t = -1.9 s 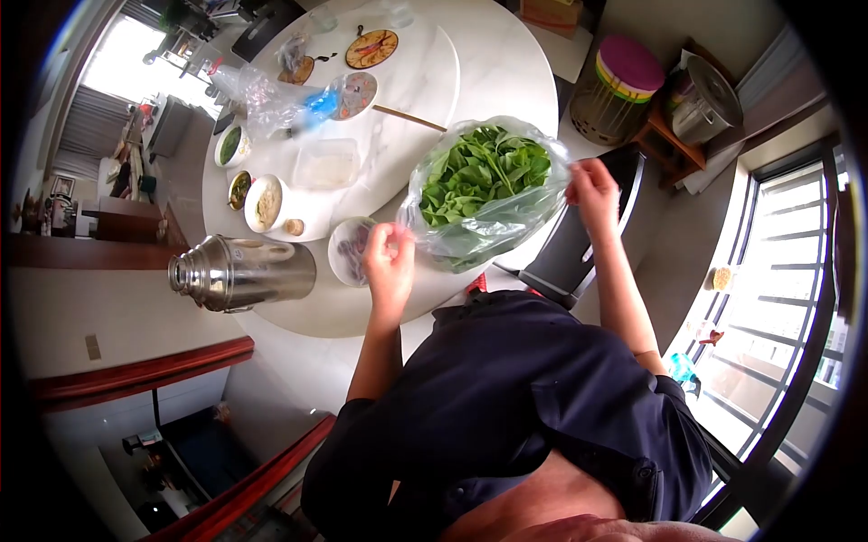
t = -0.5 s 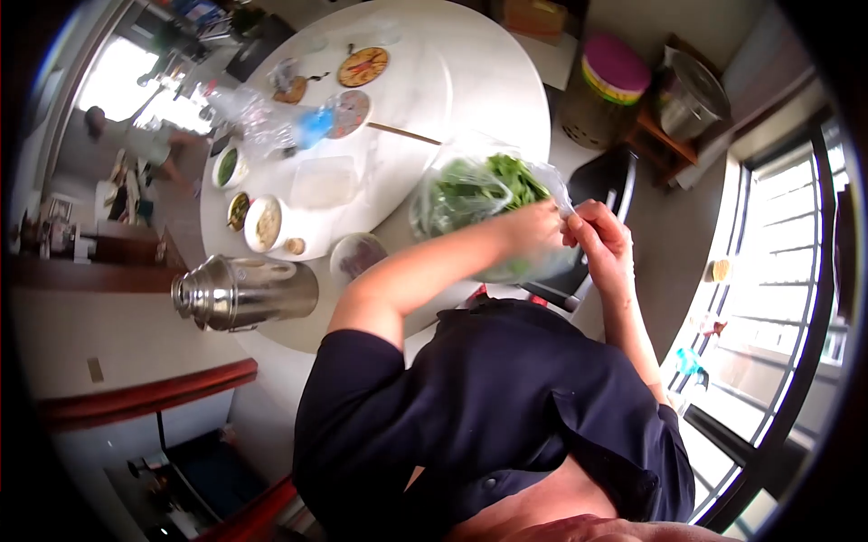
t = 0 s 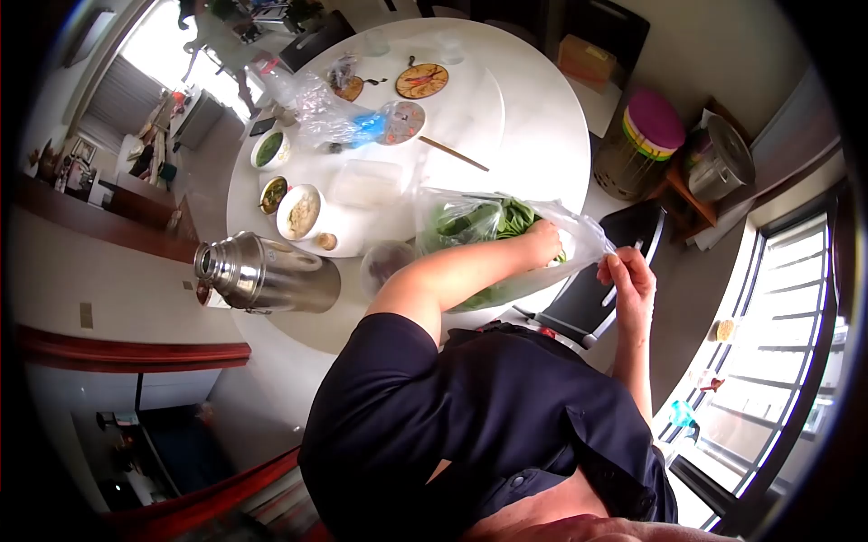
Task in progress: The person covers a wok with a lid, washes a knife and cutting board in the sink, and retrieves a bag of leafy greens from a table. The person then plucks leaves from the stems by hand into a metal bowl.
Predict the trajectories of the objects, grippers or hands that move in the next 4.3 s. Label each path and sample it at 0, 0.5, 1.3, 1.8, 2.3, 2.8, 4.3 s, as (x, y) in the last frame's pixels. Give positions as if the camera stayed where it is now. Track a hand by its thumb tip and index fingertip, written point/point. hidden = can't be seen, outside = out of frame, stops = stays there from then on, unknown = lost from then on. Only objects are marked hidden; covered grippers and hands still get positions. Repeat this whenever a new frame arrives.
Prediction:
plastic bag of leafy greens: (491, 233) (490, 229) (501, 477) (270, 521) (232, 476) (168, 424) (164, 485)
left hand: (542, 261)/(541, 253) (553, 270)/(560, 259) (528, 422)/(541, 412) (332, 488)/(326, 473) (281, 446)/(285, 439) (217, 443)/(221, 438) (194, 481)/(196, 480)
right hand: (612, 258)/(609, 264) (614, 252)/(609, 256) (582, 412)/(599, 406) (339, 521)/(340, 515) (238, 449)/(238, 446) (172, 395)/(173, 393) (164, 479)/(163, 476)

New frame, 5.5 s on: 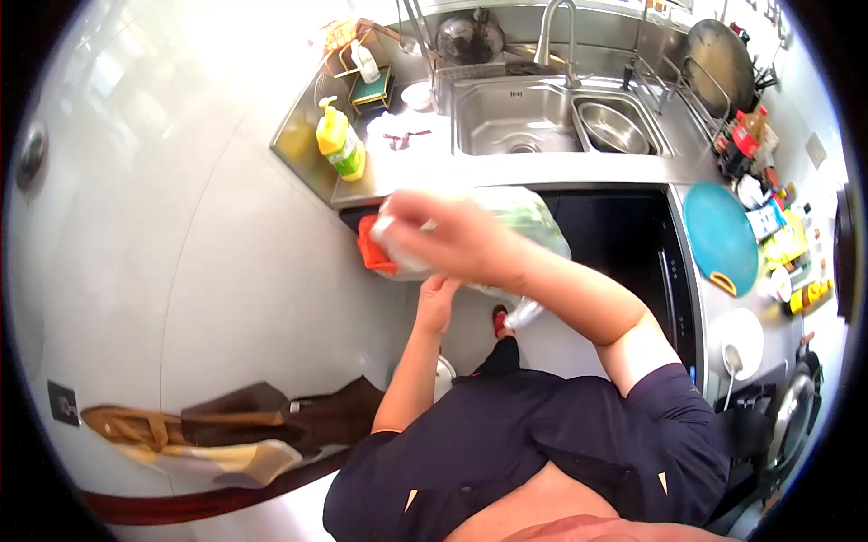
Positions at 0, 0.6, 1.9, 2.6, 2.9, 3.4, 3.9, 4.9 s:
plastic bag of leafy greens: (513, 236) (403, 130) stops
large steel bowl: hidden hidden outside hidden outside (640, 137) (637, 143) hidden
left hand: (453, 274)/(464, 269) (417, 159)/(418, 163) (519, 113)/(521, 118) (495, 115)/(497, 121) (580, 52)/(592, 65) (603, 115)/(620, 128) (591, 113)/(603, 125) unknown
right hand: (395, 229)/(406, 226) (567, 126)/(565, 123) outside unknown

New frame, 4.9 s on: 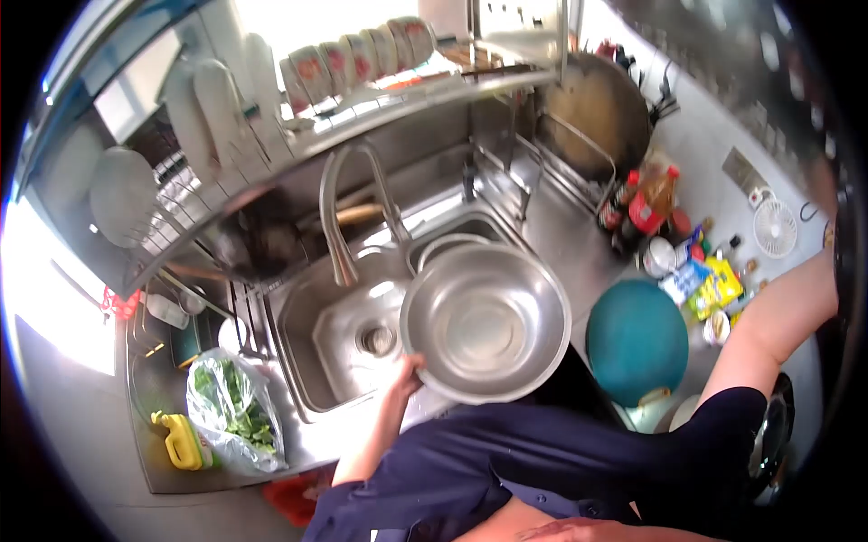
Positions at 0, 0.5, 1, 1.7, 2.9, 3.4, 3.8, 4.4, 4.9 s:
plastic bag of leafy greens: (236, 411) (236, 411) (236, 411) (236, 411) (260, 410) (256, 417) (254, 413) (284, 424) (268, 424)

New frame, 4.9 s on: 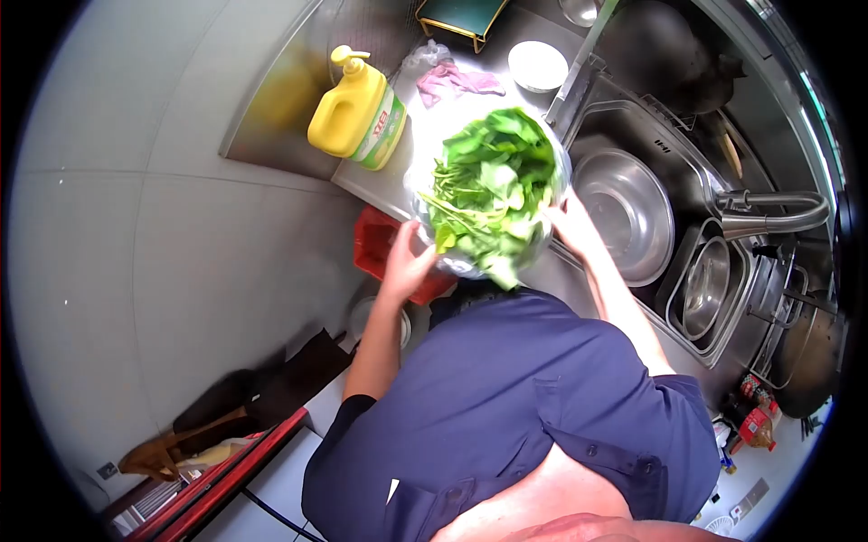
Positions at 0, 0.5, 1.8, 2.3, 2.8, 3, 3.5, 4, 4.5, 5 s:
plastic bag of leafy greens: (491, 192) (497, 170) stops
leafy green sprig: hidden hidden (547, 210) (648, 247) (627, 285) (627, 283) (646, 269) (642, 256) (630, 226) (630, 226)
left hand: (434, 245)/(421, 221) (441, 273)/(434, 256) (544, 221)/(547, 204) (666, 235)/(663, 230) (643, 236)/(642, 242) (655, 256)/(654, 256) (667, 276)/(668, 277) (625, 261)/(623, 259) (610, 287)/(603, 287) (578, 312)/(578, 311)
right hand: (543, 205)/(548, 182) (513, 202)/(505, 177) (592, 245)/(590, 238) (665, 268)/(662, 261) (646, 279)/(640, 286) (640, 266)/(633, 271) (654, 276)/(650, 274) (671, 227)/(669, 219) (610, 297)/(605, 294) (620, 266)/(621, 253)

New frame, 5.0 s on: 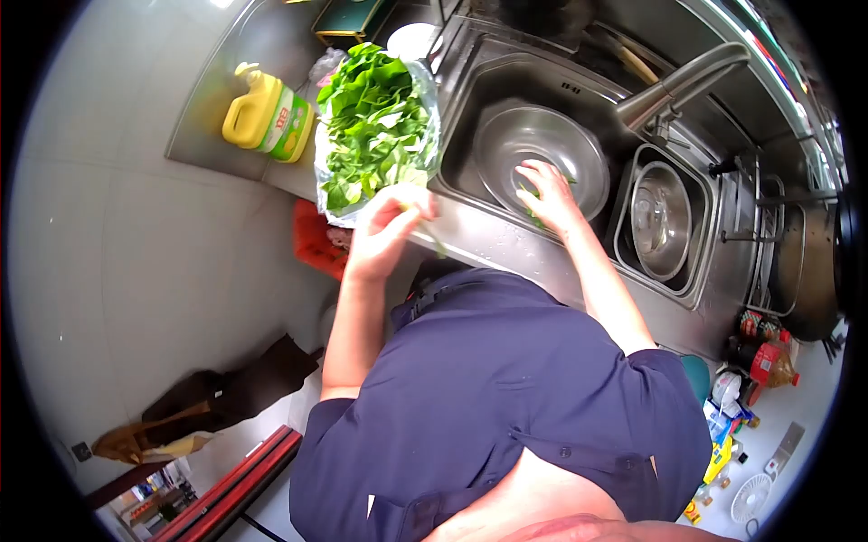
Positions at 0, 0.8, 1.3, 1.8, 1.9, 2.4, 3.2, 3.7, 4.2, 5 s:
leafy green sprig: hidden hidden hidden (370, 156) (377, 158) (441, 164) (467, 157) (510, 171) hidden hidden
left hand: (421, 210)/(423, 211) (333, 205)/(330, 203) (387, 214)/(385, 208) (296, 159)/(303, 150) (315, 127)/(323, 120) (421, 109)/(418, 114) (442, 114)/(423, 123) (389, 114)/(387, 131) (291, 167)/(291, 177) (353, 127)/(348, 130)
right hand: (524, 195)/(523, 183) (592, 173)/(593, 163) (342, 173)/(342, 159) (360, 128)/(353, 121) (363, 129)/(355, 128) (431, 122)/(429, 127) (473, 137)/(474, 134) (530, 130)/(522, 134) (399, 132)/(395, 122) (366, 138)/(367, 132)

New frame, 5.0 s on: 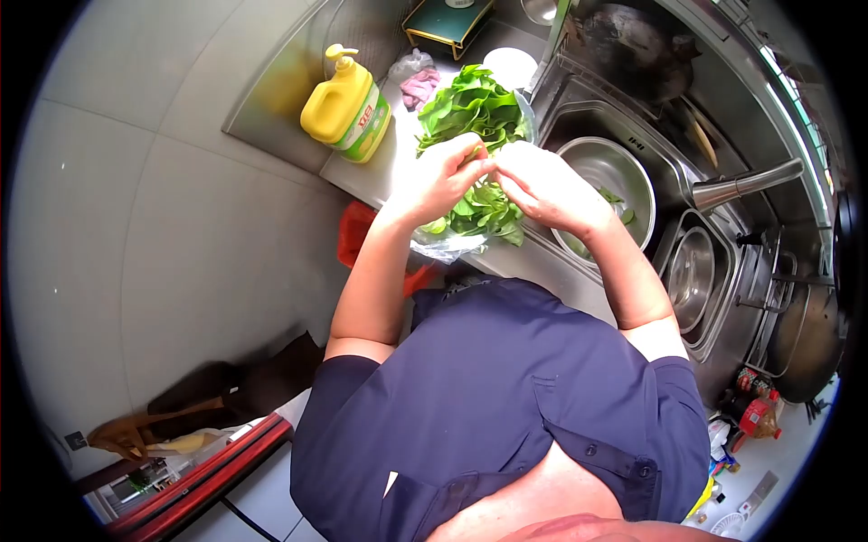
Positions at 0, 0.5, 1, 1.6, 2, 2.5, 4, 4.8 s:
leafy green sprig: hidden (514, 201) (507, 243) (507, 240) (526, 228) (538, 236) hidden hidden
left hand: (490, 165)/(479, 165) (467, 166)/(468, 165) (472, 191)/(474, 189) (469, 187)/(467, 185) (485, 169)/(484, 168) (495, 174)/(491, 175) (373, 213)/(368, 210) (470, 164)/(465, 141)
right hand: (503, 182)/(502, 174) (530, 148)/(521, 155) (499, 208)/(493, 217) (520, 192)/(514, 203) (527, 212)/(507, 222) (537, 206)/(516, 223) (503, 177)/(493, 165) (476, 161)/(465, 136)

